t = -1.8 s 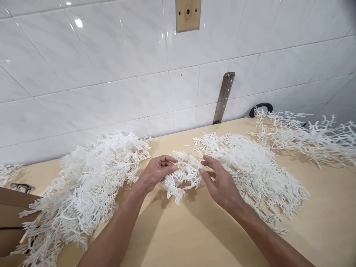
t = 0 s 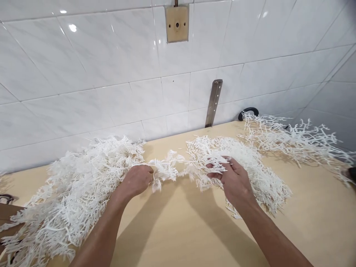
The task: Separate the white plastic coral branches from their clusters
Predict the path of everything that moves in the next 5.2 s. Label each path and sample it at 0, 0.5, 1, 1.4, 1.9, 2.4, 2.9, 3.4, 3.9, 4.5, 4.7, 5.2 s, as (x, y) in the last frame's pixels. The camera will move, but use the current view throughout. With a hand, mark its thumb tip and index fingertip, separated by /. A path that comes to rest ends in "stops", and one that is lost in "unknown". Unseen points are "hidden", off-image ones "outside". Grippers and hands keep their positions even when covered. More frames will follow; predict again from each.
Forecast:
small white plastic coral cluster: (214, 165) (199, 174) (189, 194) (184, 195) (188, 190) (188, 190) (188, 189) (190, 198) (186, 189) (186, 192) stops
white plastic coral sprig cluster: (162, 171) (162, 190) (143, 186) stops
left hand: (149, 177)/(152, 182) (172, 172)/(170, 183) (185, 174)/(186, 181) (185, 175)/(186, 182) (182, 173)/(183, 181) (187, 181)/(182, 182) (188, 183)/(183, 184) (191, 189)/(186, 190) (185, 179)/(179, 185) (193, 186)/(187, 187) (192, 187)/(189, 189) (189, 186)/(187, 192)
right hand: (217, 158)/(216, 160) (203, 166)/(201, 172) (197, 190)/(186, 193) (196, 177)/(193, 175) (189, 183)/(194, 189) (191, 185)/(194, 187) (194, 187)/(192, 180) (191, 189)/(191, 190) (192, 182)/(196, 188) (189, 183)/(190, 186) (190, 182)/(190, 187) (194, 181)/(193, 185)

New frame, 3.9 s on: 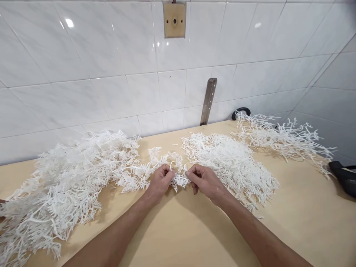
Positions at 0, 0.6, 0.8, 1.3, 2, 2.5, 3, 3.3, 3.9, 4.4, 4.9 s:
left hand: (179, 170)/(172, 176) (185, 175)/(180, 178) (184, 177)/(182, 180) (182, 176)/(180, 183) (180, 181)/(184, 184) (182, 179)/(182, 185) (181, 179)/(181, 185) (181, 180)/(180, 186) (182, 179)/(179, 187) (182, 180)/(183, 184) (181, 179)/(183, 182)
right hand: (185, 172)/(189, 179) (182, 174)/(182, 178) (183, 173)/(183, 178) (187, 172)/(186, 177) (186, 179)/(184, 182) (187, 181)/(184, 184) (186, 180)/(184, 182) (186, 180)/(184, 183) (192, 173)/(190, 177) (200, 164)/(198, 164) (186, 178)/(183, 181)

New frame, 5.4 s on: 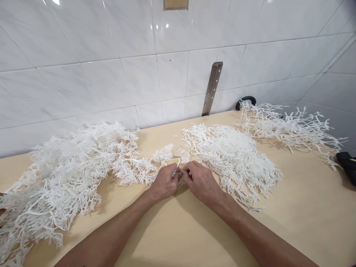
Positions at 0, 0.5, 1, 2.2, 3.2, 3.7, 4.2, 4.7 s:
left hand: (181, 173)/(180, 180) (183, 170)/(182, 176) (183, 169)/(185, 172) (181, 167)/(178, 175) (183, 168)/(179, 176) (182, 167)/(178, 177) (181, 168)/(177, 177) (181, 167)/(180, 175)
right hand: (188, 168)/(186, 173) (208, 151)/(208, 153) (187, 170)/(184, 172) (185, 170)/(181, 173) (185, 171)/(180, 172) (186, 171)/(182, 171) (185, 172)/(183, 174) (216, 148)/(216, 148)

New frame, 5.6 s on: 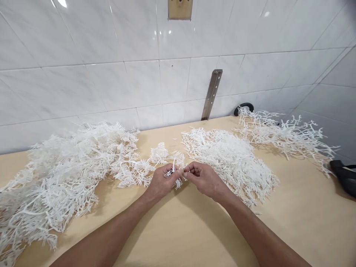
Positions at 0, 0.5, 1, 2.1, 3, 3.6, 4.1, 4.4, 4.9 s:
left hand: (183, 170)/(182, 176) (187, 176)/(185, 176) (184, 172)/(180, 178) (180, 170)/(175, 179) (176, 170)/(172, 177) (180, 171)/(177, 177) (182, 172)/(179, 177) stops

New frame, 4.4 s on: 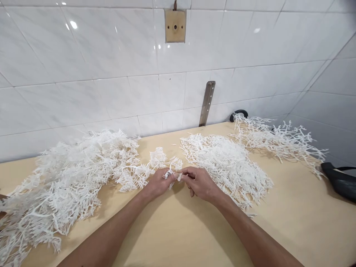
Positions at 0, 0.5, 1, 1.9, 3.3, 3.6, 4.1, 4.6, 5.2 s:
left hand: (181, 173)/(178, 180) (181, 175)/(178, 181) (183, 175)/(179, 182) (176, 170)/(174, 177) (175, 171)/(172, 178) (176, 169)/(175, 175) (177, 171)/(174, 179) (174, 172)/(172, 179) (171, 164)/(177, 169)
right hand: (183, 175)/(178, 175) (185, 176)/(178, 179) (185, 174)/(182, 178) (179, 175)/(180, 179) (183, 177)/(185, 180) (184, 172)/(187, 172) (180, 176)/(179, 179) (184, 175)/(184, 179) (234, 152)/(235, 146)

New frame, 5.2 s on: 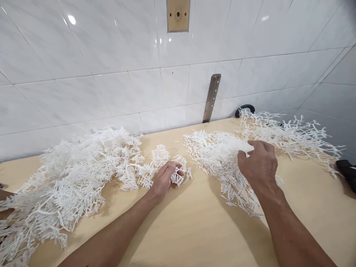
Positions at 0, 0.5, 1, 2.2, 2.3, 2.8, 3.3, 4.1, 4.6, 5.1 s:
small white plastic coral cluster: (177, 175) (180, 172) (183, 177) (183, 177) (183, 177) (182, 180) (179, 177) (180, 177) (181, 179) (184, 180)
left hand: (176, 162)/(181, 167) (177, 162)/(181, 158) (188, 172)/(183, 178) (189, 173)/(182, 182) (190, 175)/(183, 183) (191, 176)/(182, 184) (185, 170)/(179, 178) (185, 172)/(183, 180) (184, 173)/(180, 181) (186, 176)/(181, 184)
right hand: (242, 150)/(244, 143) (185, 172)/(185, 176) (190, 166)/(190, 170) (190, 171)/(192, 177) (190, 172)/(191, 178) (192, 171)/(190, 177) (192, 165)/(192, 171) (185, 175)/(187, 177) (187, 176)/(188, 178) (189, 176)/(188, 180)

